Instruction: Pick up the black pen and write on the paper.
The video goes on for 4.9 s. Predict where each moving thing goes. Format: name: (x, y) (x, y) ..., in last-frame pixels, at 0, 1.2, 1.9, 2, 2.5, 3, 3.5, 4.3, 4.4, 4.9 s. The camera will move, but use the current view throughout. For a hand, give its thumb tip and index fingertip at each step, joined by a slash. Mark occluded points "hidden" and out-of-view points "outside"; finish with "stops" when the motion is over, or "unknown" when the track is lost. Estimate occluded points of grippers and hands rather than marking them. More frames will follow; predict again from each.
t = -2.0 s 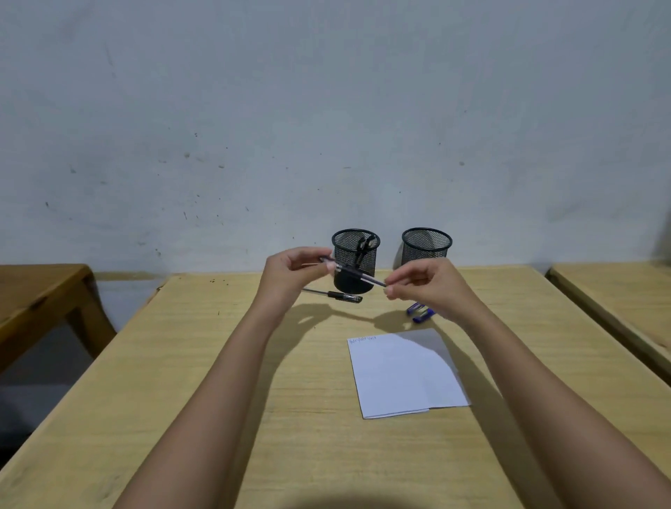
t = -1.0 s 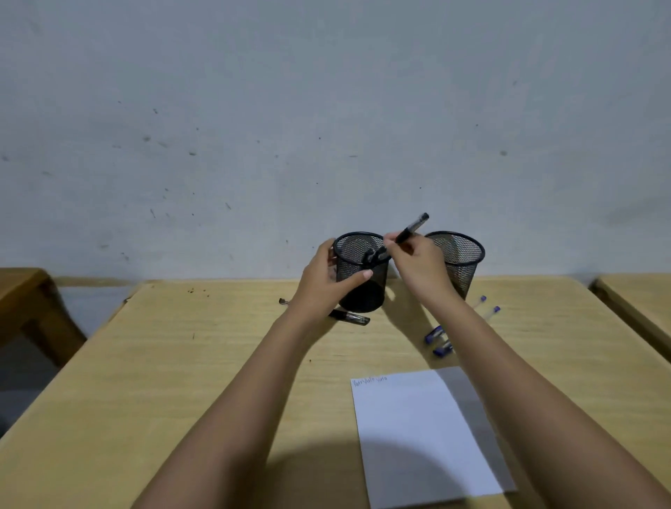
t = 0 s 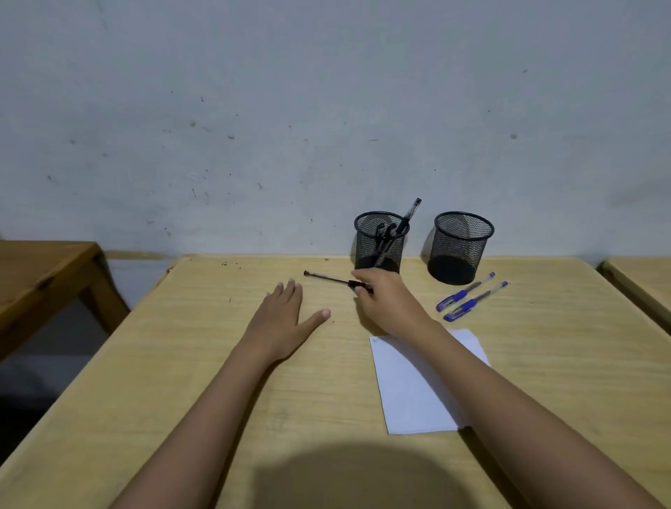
black gel pen: (341, 280) (433, 267) (431, 273) (497, 263) (471, 287) (456, 291) (448, 307) (452, 305) (457, 304) (436, 293)
black pen cap: hidden (392, 285) (379, 292) (315, 270) (338, 311) (340, 315) (339, 317) (339, 317) (339, 317) (348, 316)
left hand: (329, 309)/(299, 278) (387, 289)/(397, 282) (365, 293)/(374, 302) (319, 282)/(330, 286) (339, 312)/(340, 295) (347, 313)/(341, 298) (404, 371)/(389, 321) (406, 371)/(389, 320) (399, 352)/(381, 314) (351, 315)/(349, 309)
right hand: (361, 284)/(354, 272) (413, 276)/(424, 270) (418, 278)/(426, 275) (464, 264)/(473, 262) (442, 287)/(450, 291) (414, 302)/(434, 302) (411, 322)/(428, 328) (417, 321)/(434, 325) (415, 312)/(432, 315) (407, 307)/(407, 298)

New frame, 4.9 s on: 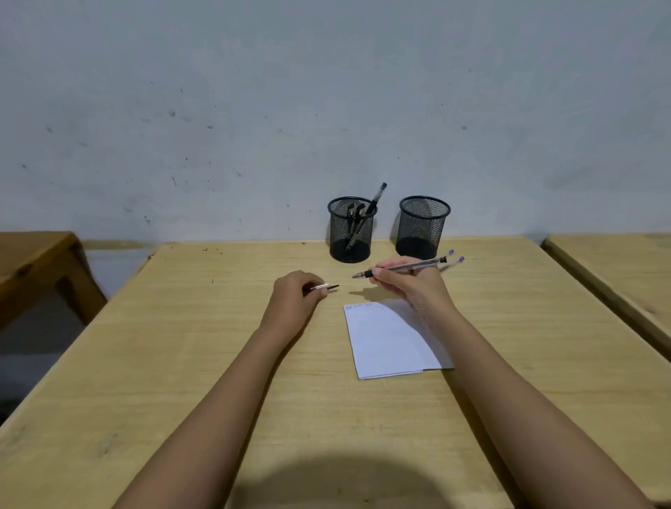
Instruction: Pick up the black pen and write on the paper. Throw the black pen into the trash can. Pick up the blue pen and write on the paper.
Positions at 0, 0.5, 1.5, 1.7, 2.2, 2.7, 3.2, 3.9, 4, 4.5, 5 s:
black gel pen: (402, 268) (414, 255) outside outside outside outside outside hidden hidden hidden hidden
black pen cap: (323, 288) (362, 271) outside hidden hidden hidden hidden hidden hidden hidden hidden
blue gel pen: (450, 265) (450, 265) (450, 265) (450, 265) (450, 265) (450, 265) (450, 265) (450, 265) (450, 265) (450, 265) (435, 280)
left hand: (326, 287)/(325, 283) (370, 276)/(370, 263) (629, 343)/(617, 315) outside outside outside outside (418, 289)/(404, 278) (365, 285)/(353, 268) (334, 288)/(323, 268) (333, 288)/(323, 269)
right hand: (374, 275)/(375, 268) (385, 264)/(387, 258) outside outside outside outside outside (601, 329)/(605, 313) (506, 296)/(507, 286) (427, 261)/(443, 264) (440, 265)/(448, 272)

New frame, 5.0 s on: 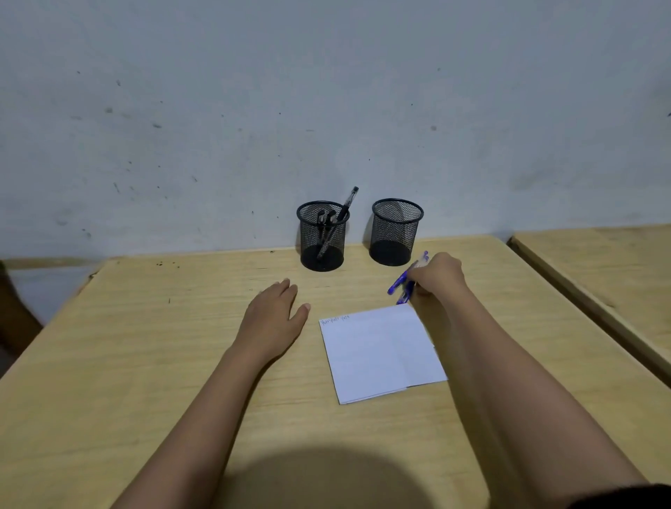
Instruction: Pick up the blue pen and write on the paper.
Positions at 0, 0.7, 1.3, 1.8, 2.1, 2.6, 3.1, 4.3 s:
blue gel pen: (411, 287) (432, 267) (394, 258) (380, 254) (427, 239) (423, 269) (413, 277) (395, 288)
blue pen cap: (403, 300) (412, 297) (343, 265) (329, 266) (292, 256) (301, 300) hidden (304, 302)
left hand: (306, 302)/(294, 280) (308, 301)/(298, 288) (350, 268)/(350, 260) (339, 266)/(345, 264) (289, 258)/(299, 259) (304, 302)/(302, 295) (327, 306)/(324, 290) (354, 348)/(342, 307)
right hand: (415, 270)/(423, 277) (431, 270)/(429, 275) (383, 262)/(392, 256) (362, 255)/(366, 252) (399, 241)/(402, 240) (392, 262)/(404, 266) (375, 275)/(379, 271) (361, 303)/(380, 302)

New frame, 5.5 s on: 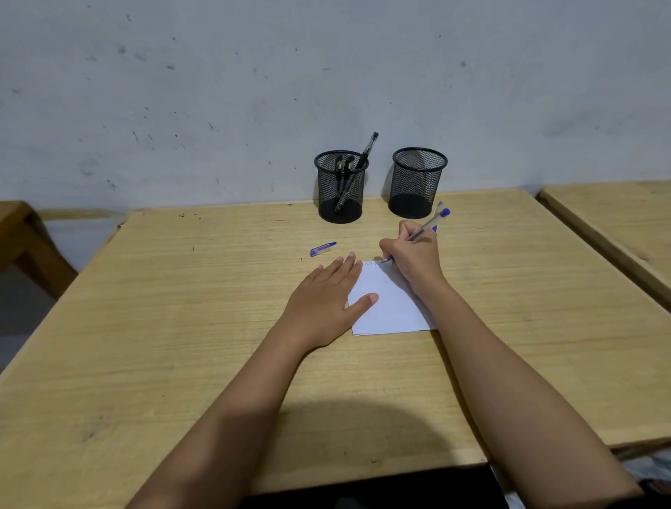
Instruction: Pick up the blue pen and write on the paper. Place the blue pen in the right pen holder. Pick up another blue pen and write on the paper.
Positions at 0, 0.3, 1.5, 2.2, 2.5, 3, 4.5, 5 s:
blue gel pen: (417, 234) (426, 233) (419, 216) (405, 204) (423, 194) (493, 122) (423, 170) (423, 170)
blue pen cap: (323, 249) (323, 249) (365, 218) (351, 199) (405, 150) (530, 101) (430, 160) (430, 160)
blue gel pen: (436, 220) (436, 220) (436, 220) (436, 220) (436, 220) (436, 220) (447, 223) (476, 186)
blue pen cap: (430, 244) (430, 244) (430, 244) (430, 244) (430, 244) (430, 244) (447, 247) (439, 212)
left hand: (372, 292)/(360, 255) (374, 290)/(360, 253) (365, 225)/(362, 213) (349, 202)/(348, 191) (404, 147)/(402, 135) (434, 178)/(402, 162) (406, 237)/(386, 217) (428, 216)/(417, 212)
right hand: (385, 250)/(404, 248) (387, 241)/(405, 242) (391, 218)/(390, 212) (422, 207)/(421, 197) (417, 230)/(422, 213) (473, 128)/(470, 133) (436, 220)/(444, 223) (469, 188)/(467, 192)

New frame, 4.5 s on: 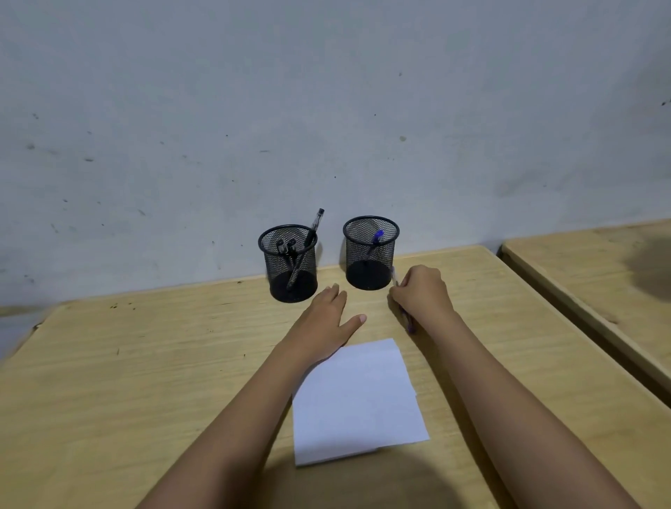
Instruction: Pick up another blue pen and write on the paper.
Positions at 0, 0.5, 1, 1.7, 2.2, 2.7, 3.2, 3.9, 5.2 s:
blue gel pen: (403, 303) (421, 275) (410, 302) (337, 314) (435, 294) (383, 316) (388, 320) (374, 334) (374, 333)
blue pen cap: (409, 324) (390, 296) (349, 305) (288, 321) (186, 323) (264, 344) stops
left hand: (364, 315)/(344, 289) (381, 297)/(373, 288) (355, 301)/(356, 286) (291, 317)/(298, 299) (195, 325)/(200, 314) (268, 342)/(272, 333) (301, 347)/(299, 315) (335, 395)/(320, 341) (334, 396)/(320, 341)
right hand: (396, 291)/(405, 293) (422, 263)/(420, 269) (385, 286)/(394, 279) (327, 304)/(330, 296) (406, 276)/(414, 269) (363, 291)/(377, 301) (346, 311)/(358, 311) (344, 337)/(366, 333) (347, 337)/(365, 333)

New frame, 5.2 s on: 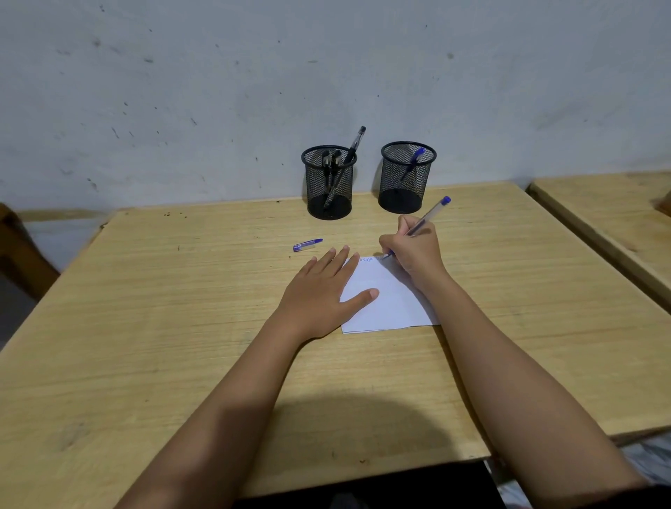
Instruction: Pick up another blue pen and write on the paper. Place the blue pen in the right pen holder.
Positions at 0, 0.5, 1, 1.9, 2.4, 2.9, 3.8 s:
blue gel pen: (417, 226) (418, 225) (414, 214) (394, 217) (407, 211) (395, 208) (487, 126)
blue pen cap: (307, 245) (307, 245) (308, 243) (345, 220) (352, 215) (340, 208) (534, 101)
left hand: (371, 288)/(357, 248) (372, 287)/(357, 247) (313, 237)/(300, 218) (344, 228)/(344, 216) (354, 223)/(355, 210) (343, 216)/(342, 200) (423, 172)/(378, 140)
right hand: (382, 246)/(400, 240) (384, 245)/(402, 241) (386, 216)/(382, 207) (372, 220)/(367, 215) (382, 215)/(378, 209) (400, 207)/(394, 199) (479, 121)/(476, 125)

